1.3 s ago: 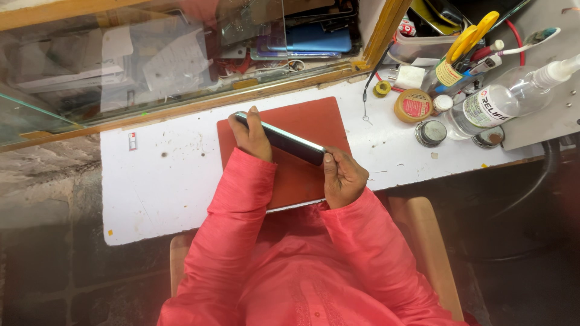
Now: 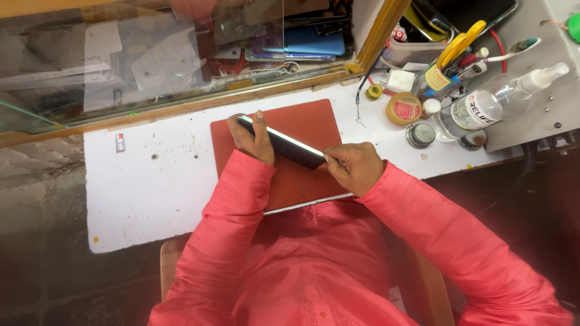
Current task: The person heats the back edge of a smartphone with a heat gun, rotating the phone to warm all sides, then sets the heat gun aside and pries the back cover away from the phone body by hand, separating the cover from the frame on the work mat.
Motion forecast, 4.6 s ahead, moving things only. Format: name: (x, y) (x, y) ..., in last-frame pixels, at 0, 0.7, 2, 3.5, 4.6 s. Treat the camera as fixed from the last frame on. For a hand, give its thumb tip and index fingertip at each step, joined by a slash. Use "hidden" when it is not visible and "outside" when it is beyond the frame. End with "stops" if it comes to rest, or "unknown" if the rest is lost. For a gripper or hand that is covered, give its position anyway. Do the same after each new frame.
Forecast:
black smartphone body: (286, 148) (266, 140) (308, 142) (320, 136) (307, 111)
pale blue phone back cover: (288, 139) (252, 123) hidden hidden (299, 104)
left hand: (258, 107)/(245, 108) (234, 110)/(255, 105) (331, 118)/(260, 77) (353, 144)/(315, 100) (289, 123)/(300, 91)
right hand: (329, 157)/(323, 154) (249, 119)/(253, 122) (279, 104)/(297, 96) (293, 106)/(317, 101) (266, 126)/(325, 51)

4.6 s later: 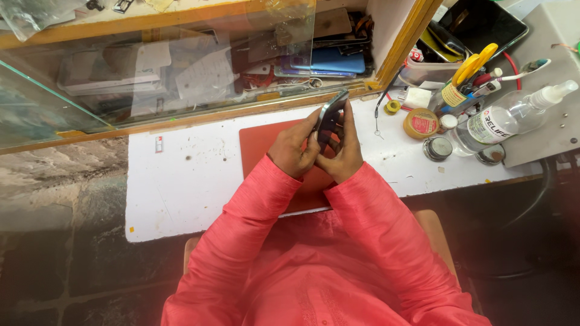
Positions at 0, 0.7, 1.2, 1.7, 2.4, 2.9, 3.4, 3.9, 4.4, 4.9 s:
black smartphone body: (330, 122) (326, 122) (321, 131) (317, 138) (308, 140) (322, 136) (327, 140) (326, 153) (337, 153) (356, 147)
pale blue phone back cover: (323, 116) (317, 110) (319, 112) (319, 116) (308, 117) (320, 127) (314, 136) (303, 136) (316, 145) (309, 157)
left hand: (313, 133)/(324, 105) (310, 125)/(313, 105) (303, 126)/(306, 114) (298, 130)/(301, 119) (289, 124)/(292, 122) (306, 160)/(312, 102) (315, 173)/(328, 104) (304, 171)/(319, 100) (318, 185)/(328, 114) (311, 192)/(309, 119)
right hand: (293, 134)/(349, 70) (273, 148)/(344, 74) (270, 152)/(343, 84) (271, 151)/(343, 92) (276, 150)/(342, 93) (277, 154)/(334, 86) (282, 166)/(312, 97) (289, 173)/(325, 107) (290, 173)/(325, 107) (309, 170)/(339, 98)

